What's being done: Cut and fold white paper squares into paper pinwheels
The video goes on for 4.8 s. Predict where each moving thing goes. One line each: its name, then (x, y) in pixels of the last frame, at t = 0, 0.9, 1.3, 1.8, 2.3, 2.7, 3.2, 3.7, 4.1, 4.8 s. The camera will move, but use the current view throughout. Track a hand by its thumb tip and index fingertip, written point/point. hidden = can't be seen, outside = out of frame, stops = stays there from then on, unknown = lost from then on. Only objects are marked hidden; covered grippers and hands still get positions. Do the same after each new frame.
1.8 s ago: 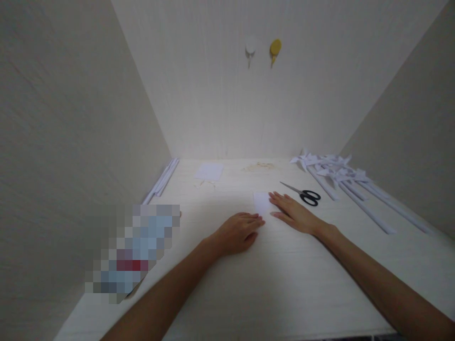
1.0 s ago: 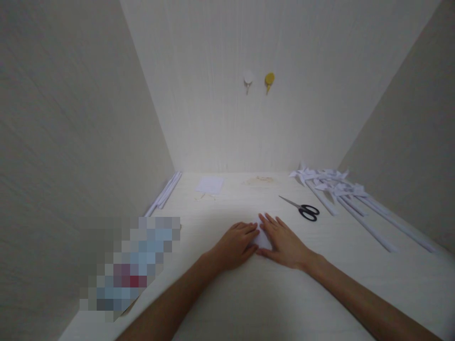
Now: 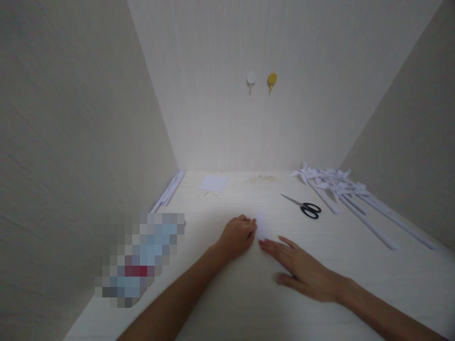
white paper square: (259, 226) (250, 220) (250, 222) (250, 219) (250, 220) (250, 219) (252, 214) (251, 216) (249, 215) (257, 218)
left hand: (253, 230)/(256, 231) (250, 230)/(248, 214) (253, 231)/(247, 216) (253, 228)/(246, 216) (248, 218)/(245, 210) (248, 219)/(245, 207) (250, 225)/(254, 209) (248, 225)/(250, 212) (248, 225)/(245, 210) (255, 239)/(259, 225)
right hand: (277, 281)/(260, 246) (259, 226)/(253, 212) (261, 226)/(254, 213) (260, 224)/(253, 214) (258, 225)/(253, 214) (262, 220)/(256, 221) (258, 223)/(253, 216) (257, 224)/(249, 214) (257, 220)/(250, 213) (260, 217)/(257, 202)

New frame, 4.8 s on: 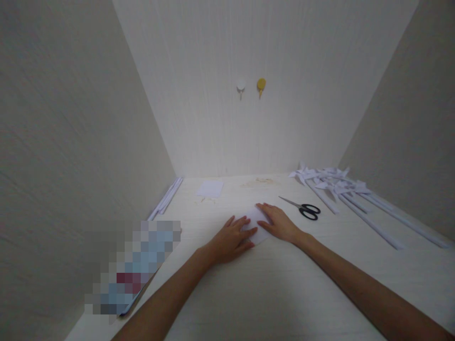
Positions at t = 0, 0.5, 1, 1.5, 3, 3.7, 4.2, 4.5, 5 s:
white paper square: (255, 223) (257, 220) (253, 221) (259, 216) (250, 216) stops
left hand: (253, 245)/(258, 231) (253, 244)/(255, 228) (254, 243)/(250, 220) (254, 247)/(259, 230) (253, 245)/(255, 228) (250, 240)/(250, 228) stops
right hand: (259, 222)/(256, 206) (266, 219)/(257, 199) (271, 224)/(251, 215) (276, 214)/(263, 202) (260, 228)/(249, 219) stops

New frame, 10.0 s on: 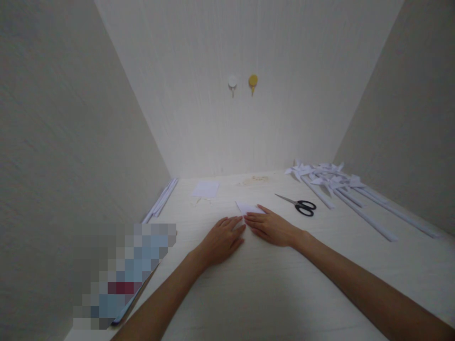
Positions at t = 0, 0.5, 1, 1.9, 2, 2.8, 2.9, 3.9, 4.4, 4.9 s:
white paper square: (245, 211) (244, 211) (244, 211) (245, 211) (245, 210) (254, 211) (254, 211) (247, 209) (253, 202) (252, 208)
left hand: (242, 240)/(246, 227) (242, 239)/(247, 226) (241, 238)/(247, 226) (240, 238)/(249, 226) (241, 239)/(250, 224) (254, 217)/(255, 209) (253, 216)/(253, 207) (247, 215)/(248, 204) stops
right hand: (252, 230)/(242, 225) (253, 230)/(242, 224) (252, 229)/(242, 224) (253, 234)/(242, 223) (253, 235)/(241, 223) (253, 235)/(245, 228) (253, 235)/(244, 227) (250, 215)/(248, 205) (233, 202)/(236, 191) (274, 183)/(268, 178)

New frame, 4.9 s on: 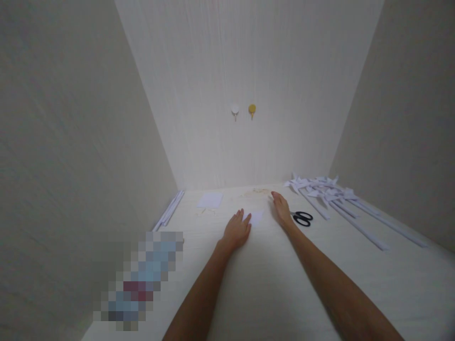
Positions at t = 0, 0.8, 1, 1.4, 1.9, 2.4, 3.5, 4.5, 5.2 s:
left hand: (250, 225)/(250, 215) (250, 223)/(249, 214) (250, 224)/(249, 214) (249, 224)/(249, 214) (250, 224)/(250, 214) (257, 220)/(258, 210) (254, 221)/(258, 213) (243, 220)/(241, 215) (250, 223)/(248, 214)
right hand: (273, 195)/(268, 190) (249, 219)/(249, 209) (249, 218)/(251, 208) (249, 225)/(248, 214) (253, 219)/(256, 208) (259, 219)/(257, 209) (258, 218)/(259, 209) unknown

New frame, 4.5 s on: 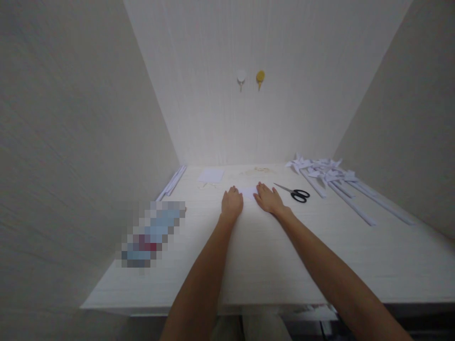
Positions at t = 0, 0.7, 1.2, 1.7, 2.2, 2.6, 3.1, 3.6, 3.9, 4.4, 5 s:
left hand: (241, 194)/(239, 190) (247, 197)/(246, 189) (248, 198)/(246, 190) (248, 198)/(246, 190) (249, 198)/(245, 187) (251, 196)/(250, 190) (231, 191)/(233, 194) (237, 197)/(233, 188) (235, 192)/(228, 181) (240, 187)/(238, 187) (248, 191)/(246, 195)

